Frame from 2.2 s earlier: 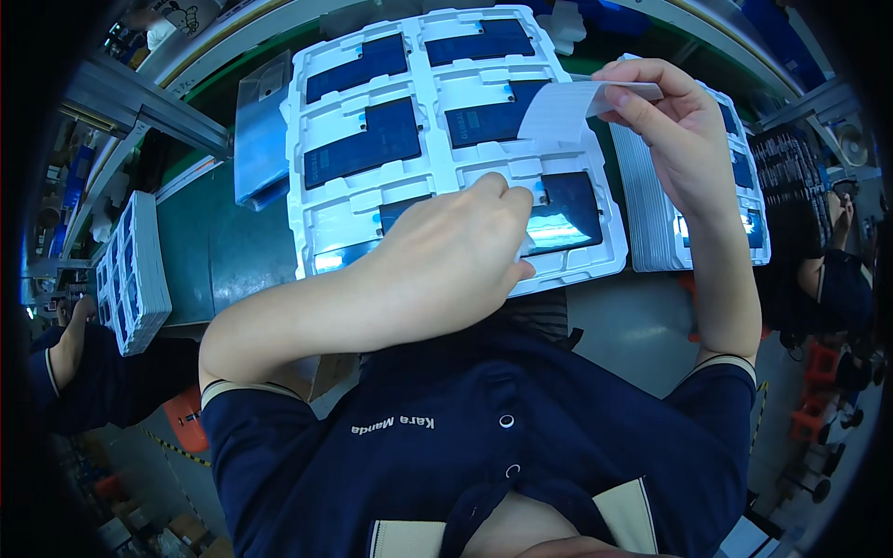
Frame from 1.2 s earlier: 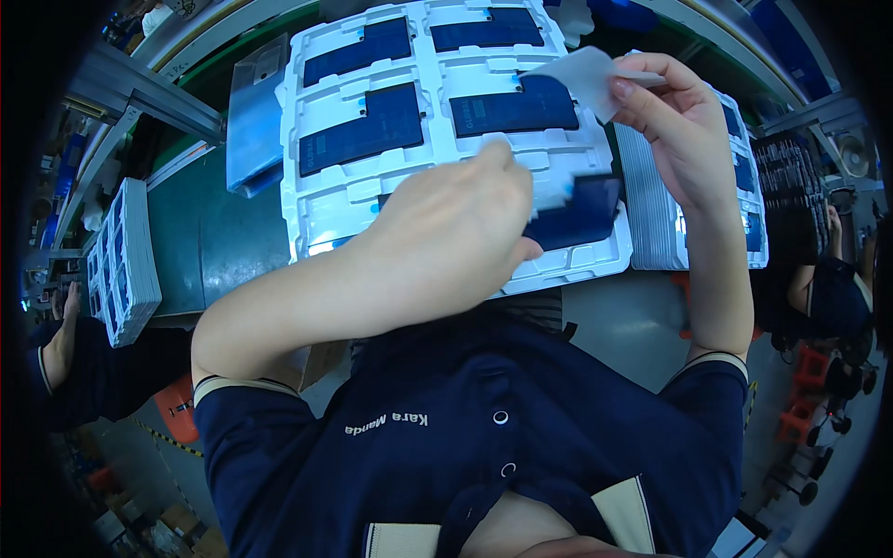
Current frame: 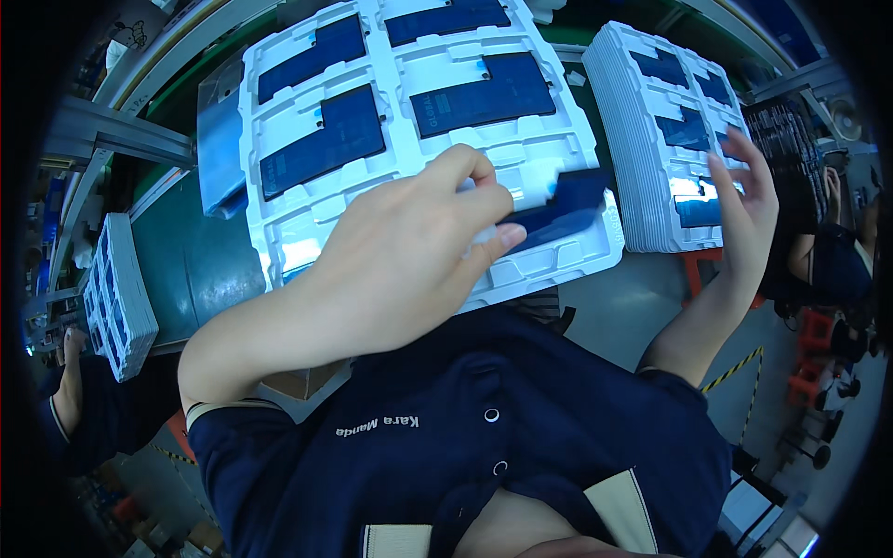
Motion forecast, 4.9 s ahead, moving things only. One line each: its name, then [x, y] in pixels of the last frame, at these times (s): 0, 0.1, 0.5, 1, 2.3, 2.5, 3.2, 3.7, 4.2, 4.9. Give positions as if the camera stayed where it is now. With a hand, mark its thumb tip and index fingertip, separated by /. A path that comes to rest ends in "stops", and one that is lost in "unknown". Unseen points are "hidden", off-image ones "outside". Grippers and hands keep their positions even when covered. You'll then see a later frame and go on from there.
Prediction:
white six-pocket plastic tray: [694, 133] [694, 133] [706, 140] [706, 145] [519, 64] [397, 112] [379, 119] [383, 131] stops
dark L-shaped battery: [695, 205] [695, 205] [696, 206] [698, 206] [503, 170] [409, 254] [375, 251] [353, 234] stops
dark L-shaped battery: [684, 131] [684, 131] [683, 131] [683, 132] [432, 53] [332, 127] [316, 140] [316, 147] stops
dark L-shaped battery: [659, 67] [659, 67] [665, 68] [658, 68] outside [283, 61] [289, 59] [308, 51] stops
dark L-shaped battery: [713, 88] [713, 88] [718, 90] [712, 88] outside [376, 2] [397, 6] [432, 11] stops
dark L-shaped battery: [737, 147] [737, 147] [736, 145] [732, 143] [588, 39] [462, 55] [467, 76] [486, 92] stops
dark L-shaped battery: [748, 208] [748, 208] [745, 203] [746, 205] [658, 150] [525, 180] [507, 203] [517, 222] stops
small bunch of white foam sheets: hidden hidden [467, 241] [449, 247] [203, 205] [243, 206] [229, 186] [220, 171] [234, 297] [200, 322]
left hand: [501, 243]/[488, 222] [499, 249]/[495, 222] [484, 243]/[505, 195] [476, 231]/[501, 192] [222, 176]/[221, 163] [256, 178]/[247, 145] [264, 159]/[250, 119] [232, 180]/[214, 129] [202, 277]/[170, 188] [207, 305]/[186, 288]
right hand: [710, 161]/[727, 136] [738, 192]/[754, 182] [750, 226]/[743, 212] [768, 226]/[752, 203] [626, 192]/[573, 141] [550, 234]/[489, 192] [486, 261]/[410, 344] [445, 393]/[399, 345] [294, 287]/[295, 228] [291, 344]/[280, 300]

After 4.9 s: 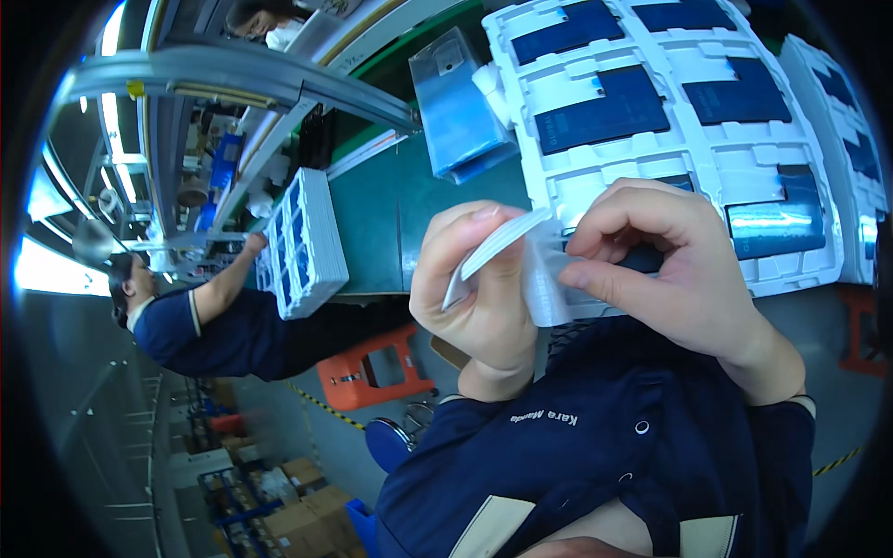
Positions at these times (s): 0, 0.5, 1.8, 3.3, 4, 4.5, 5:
dark L-shaped battery: [656, 190] [656, 190] [632, 324] [637, 239] stops
dark L-shaped battery: [604, 117] [604, 117] [604, 117] [604, 117] [604, 117] [609, 117] [593, 217]
small bunch of white foam sheets: [491, 254] [516, 316] [569, 354] [452, 31] [478, 61] [559, 132] [509, 210]
translucent white foam sheet: [548, 282] [595, 274] [633, 246] hidden hidden hidden hidden
translucent white foam sheet: hidden hidden hidden [541, 42] outside [604, 11] [617, 115]
left hand: [508, 237]/[480, 214] [509, 294]/[468, 253] [589, 351]/[569, 331] outside outside [580, 145]/[556, 109] [543, 214]/[534, 192]
right hand: [579, 300]/[579, 252] [607, 291]/[602, 258] [674, 237]/[658, 207] [560, 22]/[554, 20] outside [647, 4]/outside [637, 101]/[618, 76]

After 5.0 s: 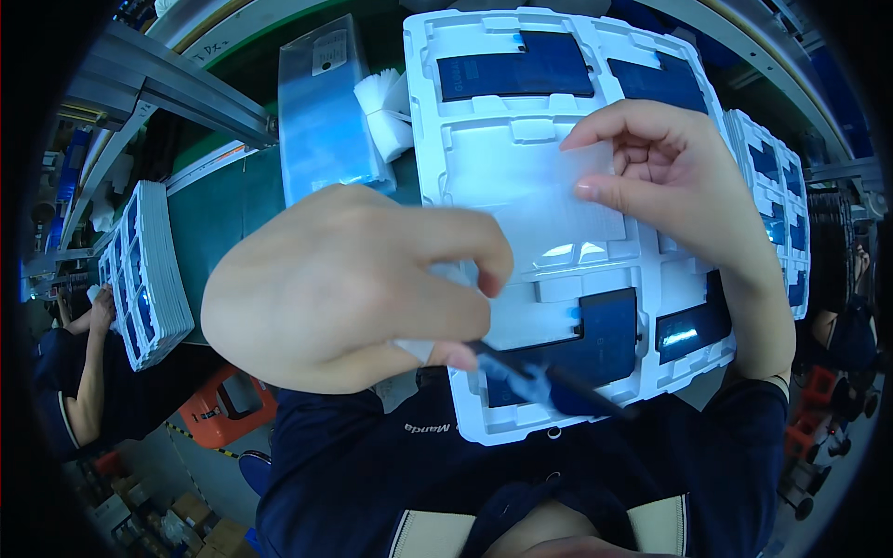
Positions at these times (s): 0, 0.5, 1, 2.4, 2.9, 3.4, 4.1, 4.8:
dark L-shaped battery: [544, 377] [548, 352] [574, 187] [544, 202] stops
dark L-shaped battery: [516, 71] [516, 71] [516, 71] [516, 71] [521, 46] [516, 191] [516, 48] hidden
small bunch of white foam sheets: [421, 346] [432, 319] [481, 174] [300, 12] [445, 46] [382, 107] [413, 29] [266, 326]
translucent white foam sheet: hidden hidden hidden [537, 23] outside [518, 69] hidden hidden
left hand: [473, 360]/[452, 314] [478, 350]/[451, 308] [518, 198]/[501, 177] [379, 6]/outside [483, 64]/[461, 50] [433, 151]/[431, 143] [471, 45]/[466, 35] [218, 265]/[206, 220]
right hand: [590, 185]/[575, 146] [594, 187]/[581, 153] [656, 73]/[616, 68] [589, 33]/[573, 13] outside [548, 53]/[543, 43] [592, 7]/[570, 1] [506, 41]/[506, 19]

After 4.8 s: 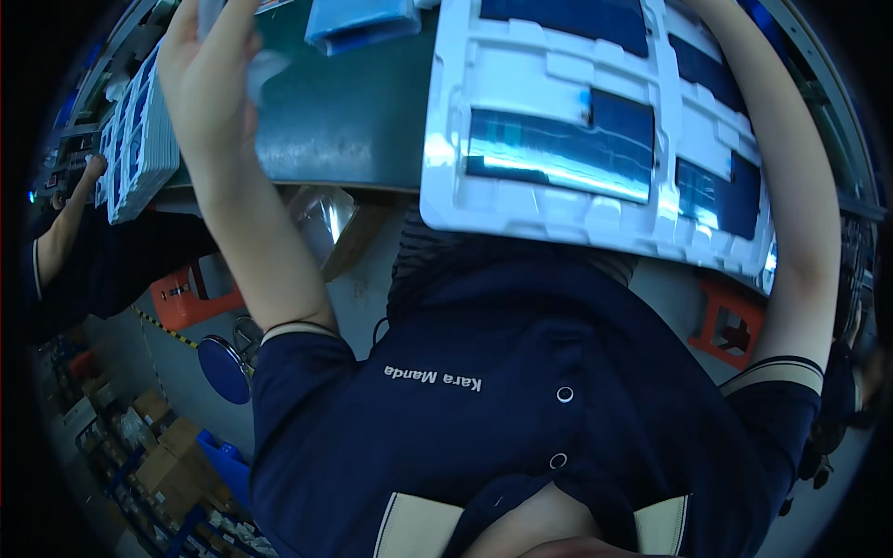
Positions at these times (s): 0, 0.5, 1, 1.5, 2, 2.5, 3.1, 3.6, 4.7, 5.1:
small bunch of white foam sheets: [258, 70] [249, 138] [247, 174] [297, 129] outside [651, 100] [815, 191] [806, 151] hidden hidden
translucent white foam sheet: hidden hidden hidden hidden hidden hidden hidden hidden [707, 72] [781, 60]
left hand: outside [268, 96]/[268, 88] [286, 100]/[274, 94] [282, 76]/[278, 49] unknown

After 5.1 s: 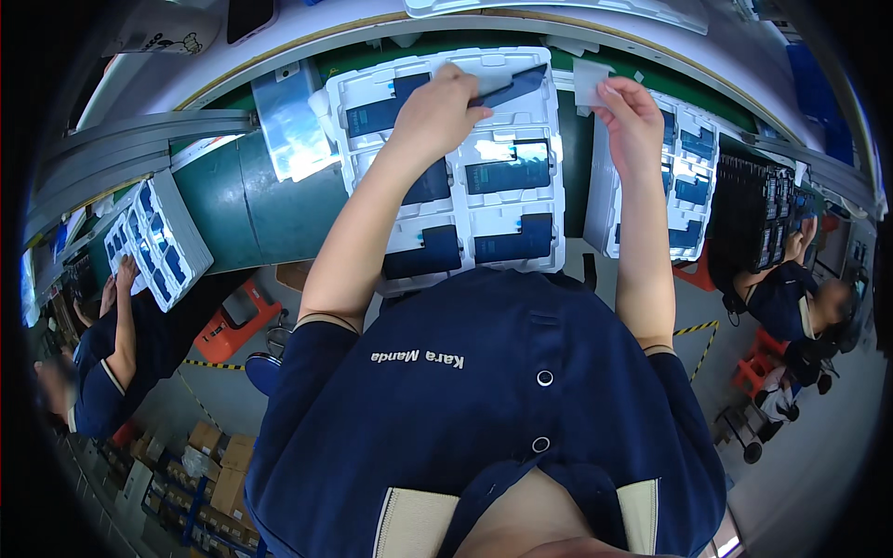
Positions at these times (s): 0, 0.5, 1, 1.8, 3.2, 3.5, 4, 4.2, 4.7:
dark L-shaped battery: [511, 89] [510, 168] [503, 160] [500, 95] stops
dark L-shaped battery: [509, 172] [509, 172] [509, 172] [509, 172] [516, 239] [516, 178] [510, 168] stops
small bunch of white foam sheets: hidden hidden hidden [472, 138] [500, 163] hidden hidden hidden hidden
translucent white foam sheet: [592, 84] [493, 92] [491, 93] hidden hidden hidden hidden hidden hidden
stack of white foam sheets: [322, 112] [322, 112] [322, 112] [322, 112] [322, 112] [322, 112] [322, 112] [315, 113] [294, 118]
left hand: [486, 112]/[471, 94] [482, 175]/[473, 165] [478, 164]/[470, 151] [473, 129]/[481, 69] [489, 234]/[484, 226] [492, 190]/[487, 182] [501, 175]/[499, 142] [364, 109]/[341, 92] [296, 118]/[290, 107]
right hand: [605, 91]/[606, 80] [512, 91]/[512, 73] [508, 96]/[507, 72] [503, 164]/[513, 123] [528, 167]/[530, 142] [562, 153]/[571, 131] [533, 166]/[565, 133] [540, 166]/[569, 135] [539, 165]/[574, 131]

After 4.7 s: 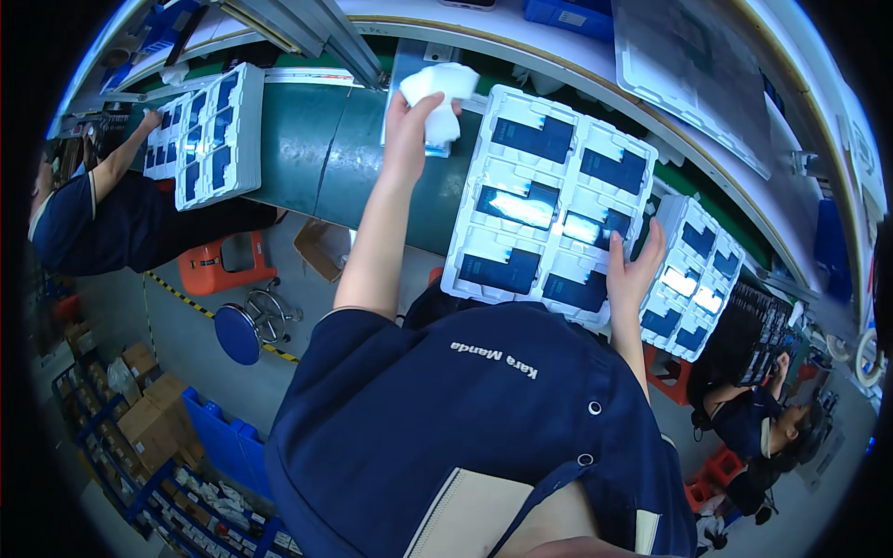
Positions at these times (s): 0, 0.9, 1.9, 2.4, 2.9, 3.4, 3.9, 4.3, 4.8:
dark L-shaped battery: [575, 290] [575, 290] [575, 290] [575, 290] [575, 290] [575, 290] [575, 290] [575, 290] [558, 327]
stack of white foam sheets: [438, 98] [580, 270] [542, 289] [597, 223] [598, 251] [601, 303] [574, 297] [540, 287] [548, 298]
thin stack of white foam sheets: hidden hidden hidden [399, 152] [432, 178] stops
left hand: [448, 99]/[439, 87] [577, 232]/[592, 227] [536, 266]/[541, 245] [420, 157]/[394, 153] [597, 281]/[595, 201] [609, 299]/[618, 262] [588, 284]/[589, 276] [560, 284]/[565, 270] [548, 305]/[550, 291]
right hand: [617, 234]/[652, 218] [595, 289]/[608, 271] [573, 292]/[566, 278] [604, 241]/[608, 224] [603, 269]/[594, 248] [606, 310]/[621, 313] [601, 295]/[597, 292] [625, 276]/[624, 267] [622, 273]/[626, 270]

